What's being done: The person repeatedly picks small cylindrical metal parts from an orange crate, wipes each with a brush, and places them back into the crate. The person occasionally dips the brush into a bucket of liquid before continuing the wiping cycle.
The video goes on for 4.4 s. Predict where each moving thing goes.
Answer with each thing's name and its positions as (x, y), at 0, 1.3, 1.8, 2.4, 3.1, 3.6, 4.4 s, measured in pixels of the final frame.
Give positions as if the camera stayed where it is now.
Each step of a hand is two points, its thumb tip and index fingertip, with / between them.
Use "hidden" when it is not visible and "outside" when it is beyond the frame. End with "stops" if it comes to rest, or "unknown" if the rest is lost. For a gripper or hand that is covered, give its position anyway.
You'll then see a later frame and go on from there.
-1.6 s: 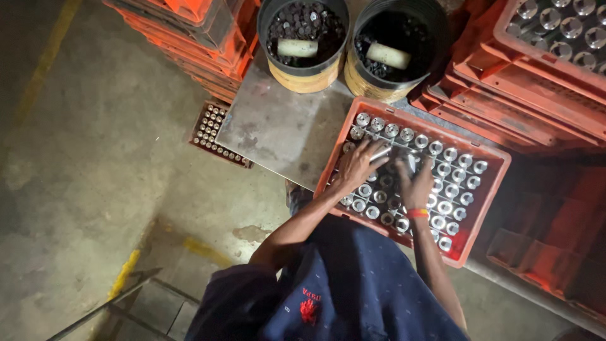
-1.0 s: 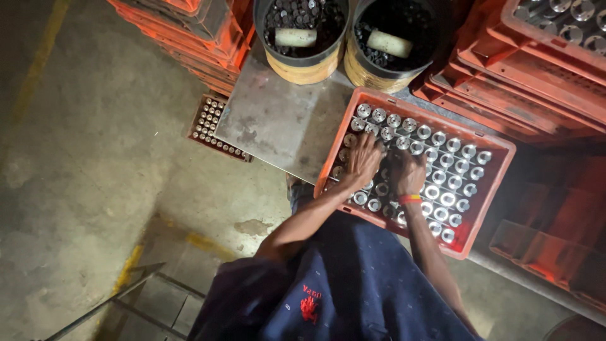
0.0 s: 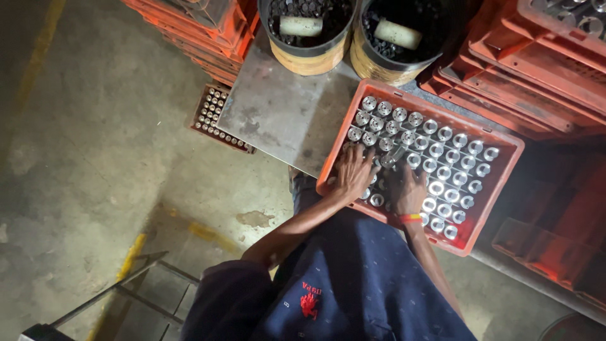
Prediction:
left hand: (377, 168)/(372, 152) (366, 186)/(383, 170) (373, 185)/(366, 174) (353, 197)/(376, 183) (362, 201)/(363, 195) (359, 207)/(367, 194) (438, 124)/(431, 113)
right hand: (388, 173)/(399, 167) (395, 193)/(401, 174) (389, 195)/(394, 184) (384, 209)/(391, 189) (399, 215)/(407, 200) (388, 216)/(394, 201) (438, 124)/(461, 114)

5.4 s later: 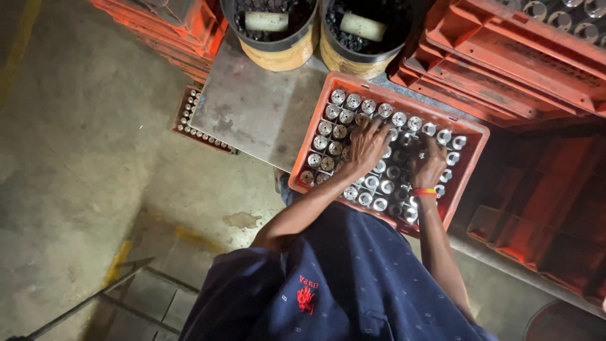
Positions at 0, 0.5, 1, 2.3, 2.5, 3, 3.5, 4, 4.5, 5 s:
silver metal cylinder: hidden (441, 149) (419, 153) (408, 140) stops
silver metal cylinder: hidden hidden hidden hidden hidden (407, 185) (396, 171) stops
silver metal cylinder: hidden hidden hidden hidden hidden hidden hidden (418, 199) (407, 205) hidden
left hand: (395, 130)/(394, 117) (407, 123)/(394, 116) (378, 146)/(398, 132) (378, 164)/(378, 154) (381, 161)/(377, 155) (380, 178)/(381, 160) (370, 189)/(365, 175) (374, 168)/(382, 178) (360, 193)/(375, 188) (378, 195)/(390, 173)
right hand: (413, 145)/(423, 136) (473, 143)/(473, 138) (417, 156)/(423, 144) (398, 179)/(411, 166) (392, 168)/(405, 164) (395, 185)/(408, 173) (385, 188)/(397, 182) (441, 188)/(416, 186) (397, 203)/(406, 193) (399, 189)/(413, 171)

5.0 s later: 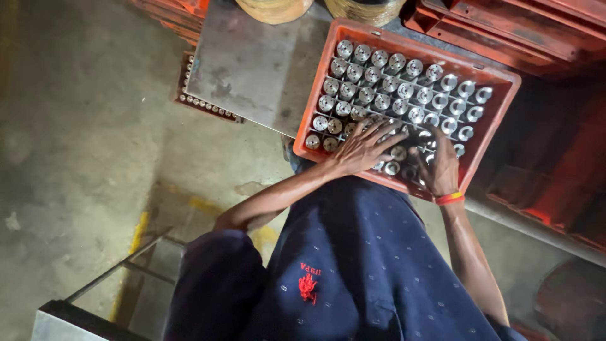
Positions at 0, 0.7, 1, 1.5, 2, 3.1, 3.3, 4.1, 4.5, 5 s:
silver metal cylinder: hidden (416, 169) (436, 158) (392, 168) hidden hidden hidden hidden hidden hidden
left hand: (390, 158)/(403, 134) (380, 164)/(380, 155) (386, 162)/(384, 147) (401, 129)/(405, 117) (456, 72)/(449, 57) (433, 107)/(425, 83) (436, 107)/(428, 91) (424, 127)/(432, 104) (417, 121)/(414, 98) (414, 123)/(412, 108)
right hand: (413, 150)/(429, 130) (432, 166)/(456, 151) (427, 152)/(427, 143) (442, 128)/(454, 116) (456, 74)/(473, 67) (434, 111)/(464, 93) (440, 116)/(467, 95) (445, 131)/(464, 114) (435, 136)/(452, 117) (442, 130)/(459, 117)

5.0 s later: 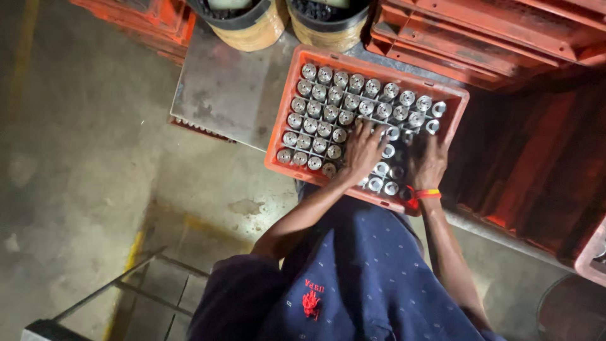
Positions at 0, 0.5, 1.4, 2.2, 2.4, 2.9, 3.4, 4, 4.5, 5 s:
silver metal cylinder: hidden (443, 156) (411, 137) stops
silver metal cylinder: hidden hidden (387, 150) (385, 154) (383, 163) (389, 148) stops
silver metal cylinder: hidden hidden (404, 149) (453, 167) (424, 174) (404, 156) stops
silver metal cylinder: hidden hidden hidden hidden hidden hidden (443, 183) (402, 171) stops
left hand: (388, 138)/(385, 124) (399, 131)/(393, 121) (393, 155)/(385, 136) (384, 139)/(395, 142) (394, 168)/(390, 148) (380, 176)/(374, 161) (391, 162)/(388, 154) (374, 185)/(389, 177) (389, 189)/(386, 179) (376, 197)/(387, 179)
right hand: (415, 144)/(429, 131) (473, 146)/(481, 141) (399, 153)/(419, 133) (489, 166)/(468, 154) (417, 168)/(423, 163) (402, 183)/(411, 168) (454, 173)/(455, 165) (401, 193)/(412, 178) (409, 196)/(416, 179) (406, 202)/(414, 184)

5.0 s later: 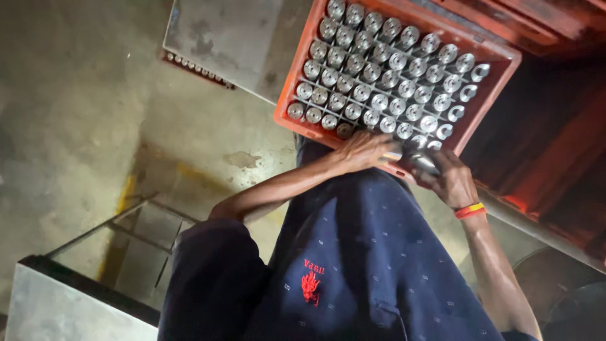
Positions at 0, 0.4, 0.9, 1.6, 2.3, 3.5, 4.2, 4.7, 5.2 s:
silver metal cylinder: (423, 163) (406, 160) stops
silver metal cylinder: (480, 72) (480, 72) (480, 72) (480, 72) (480, 72) (480, 72) (491, 65) (476, 73) (485, 67)
silver metal cylinder: (468, 93) (468, 93) (468, 93) (468, 93) (468, 93) (468, 93) (473, 102) (458, 106) hidden
left hand: (383, 163)/(397, 145) (410, 140)/(427, 133) (433, 139)/(433, 140) (442, 152)/(447, 148) (452, 111)/(448, 97) (468, 71)/(471, 52) (487, 57)/(491, 33) (467, 68)/(479, 51) (389, 56)/(396, 44)
right hand: (416, 172)/(427, 154) (423, 179)/(421, 164) (438, 179)/(435, 158) (428, 172)/(435, 157) (443, 123)/(447, 117) (450, 114)/(466, 103) (477, 97)/(490, 89) (438, 119)/(460, 94) (431, 116)/(456, 97)

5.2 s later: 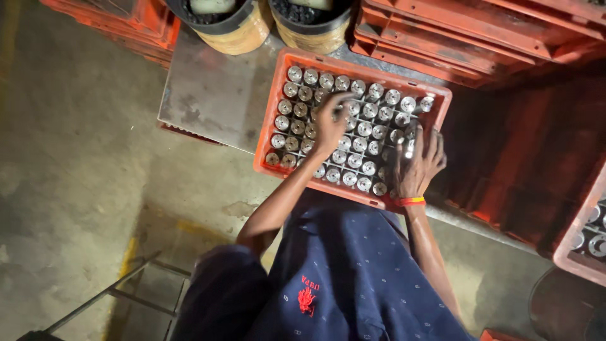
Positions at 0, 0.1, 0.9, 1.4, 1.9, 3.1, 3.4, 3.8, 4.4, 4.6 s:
cream cylindrical block: (212, 6) (212, 6) (212, 6) (212, 6) (212, 6) (229, 0) outside outside outside hidden
handful of small black caps: hidden hidden hidden hidden hidden hidden outside (272, 2) (327, 152) (322, 159)
left hand: (351, 102)/(355, 92) (311, 108)/(311, 97) (308, 141)/(294, 127) (310, 143)/(300, 134) (309, 143)/(301, 134) (286, 133)/(282, 128) (284, 133)/(281, 129) (284, 133)/(282, 131) (311, 143)/(320, 139) (317, 139)/(326, 135)
right hand: (400, 148)/(417, 129) (396, 145)/(414, 122) (337, 106)/(349, 77) (254, 45)/(254, 37) (270, 42)/(258, 33) (233, 22)/(232, 14) outside outside (337, 129)/(329, 137) (302, 145)/(303, 144)

